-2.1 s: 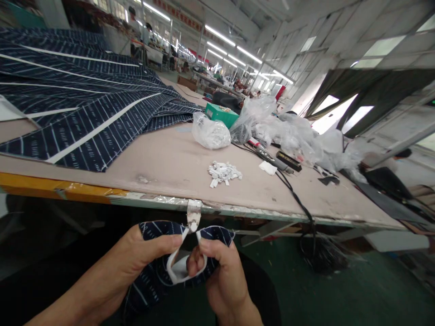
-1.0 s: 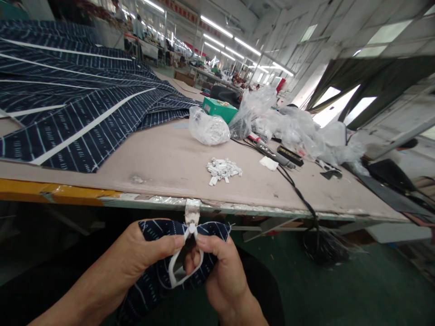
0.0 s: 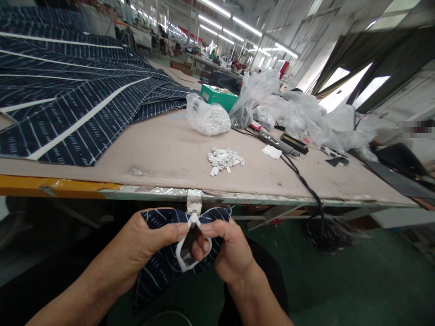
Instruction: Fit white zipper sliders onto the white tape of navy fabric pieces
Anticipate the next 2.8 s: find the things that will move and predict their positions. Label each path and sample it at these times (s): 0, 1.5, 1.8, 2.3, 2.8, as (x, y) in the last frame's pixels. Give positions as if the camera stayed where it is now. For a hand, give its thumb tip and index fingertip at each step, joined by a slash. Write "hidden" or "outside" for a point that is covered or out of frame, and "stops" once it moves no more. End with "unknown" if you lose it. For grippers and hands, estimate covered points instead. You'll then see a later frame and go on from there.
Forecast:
navy patterned fabric piece with white zipper tape: (171, 252) (175, 251) (175, 249) (181, 243) (190, 250)
left hand: (199, 224)/(202, 241) (195, 224)/(192, 237) (197, 226)/(190, 235) (194, 218)/(186, 228) (189, 234)/(186, 249)
right hand: (203, 227)/(207, 244) (200, 229)/(197, 243) (199, 227)/(196, 240) (198, 220)/(195, 225) (201, 236)/(199, 238)

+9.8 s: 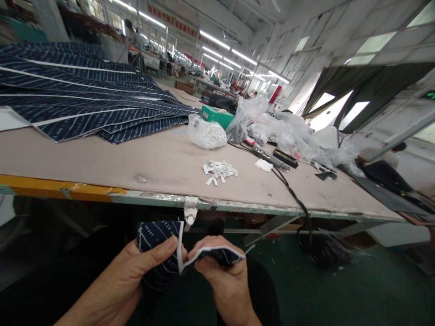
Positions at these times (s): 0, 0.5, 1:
left hand: (181, 238)/(181, 249) (179, 223)/(168, 246) (184, 229)/(184, 229)
right hand: (196, 256)/(193, 259) (200, 231)/(204, 254) (197, 232)/(200, 247)

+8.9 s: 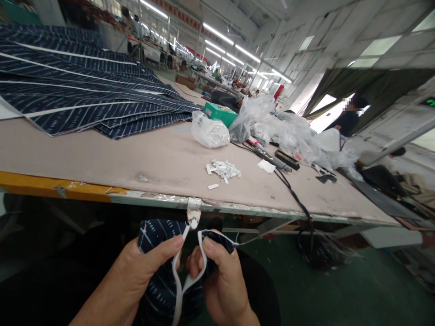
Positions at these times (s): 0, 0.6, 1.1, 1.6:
navy patterned fabric piece with white zipper tape: (177, 267) (179, 263) (180, 259) (182, 254)
left hand: (186, 235)/(176, 256) (192, 228)/(189, 254) (193, 229)/(188, 242) (194, 224)/(186, 236)
right hand: (204, 239)/(203, 268) (201, 232)/(203, 252) (201, 227)/(201, 248) (201, 223)/(196, 241)

